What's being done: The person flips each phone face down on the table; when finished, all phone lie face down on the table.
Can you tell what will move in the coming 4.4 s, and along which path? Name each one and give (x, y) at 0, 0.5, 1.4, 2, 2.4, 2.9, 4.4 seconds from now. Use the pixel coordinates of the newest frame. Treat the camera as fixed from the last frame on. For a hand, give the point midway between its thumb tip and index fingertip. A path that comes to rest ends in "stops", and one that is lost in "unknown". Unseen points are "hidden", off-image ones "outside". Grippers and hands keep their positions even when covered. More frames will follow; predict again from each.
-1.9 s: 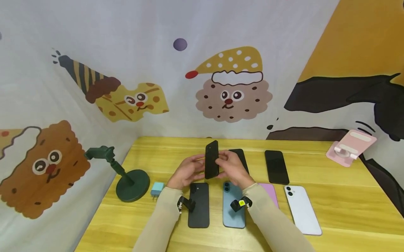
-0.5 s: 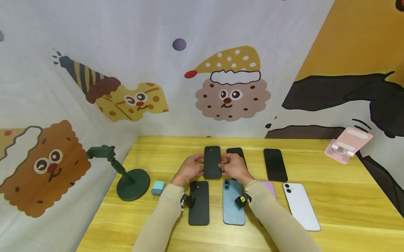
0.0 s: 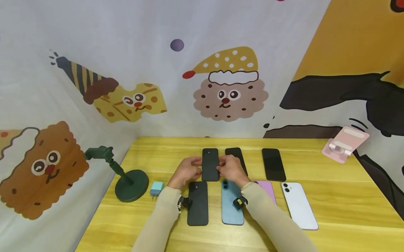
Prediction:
left hand: (203, 165) (203, 164) (228, 158) (231, 157) (232, 155) (237, 155) (234, 155)
right hand: (218, 164) (220, 163) (242, 154) (245, 156) (242, 156) (240, 153) (248, 151)

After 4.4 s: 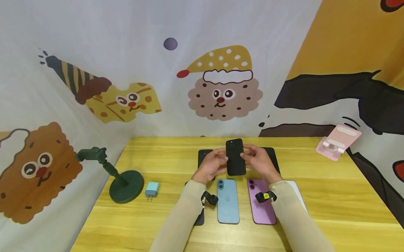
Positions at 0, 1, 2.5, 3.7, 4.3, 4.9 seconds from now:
left hand: (229, 154) (233, 158) (258, 157) (260, 154) (267, 156) (268, 157)
right hand: (243, 150) (247, 157) (279, 155) (273, 156) (268, 153) (276, 152)

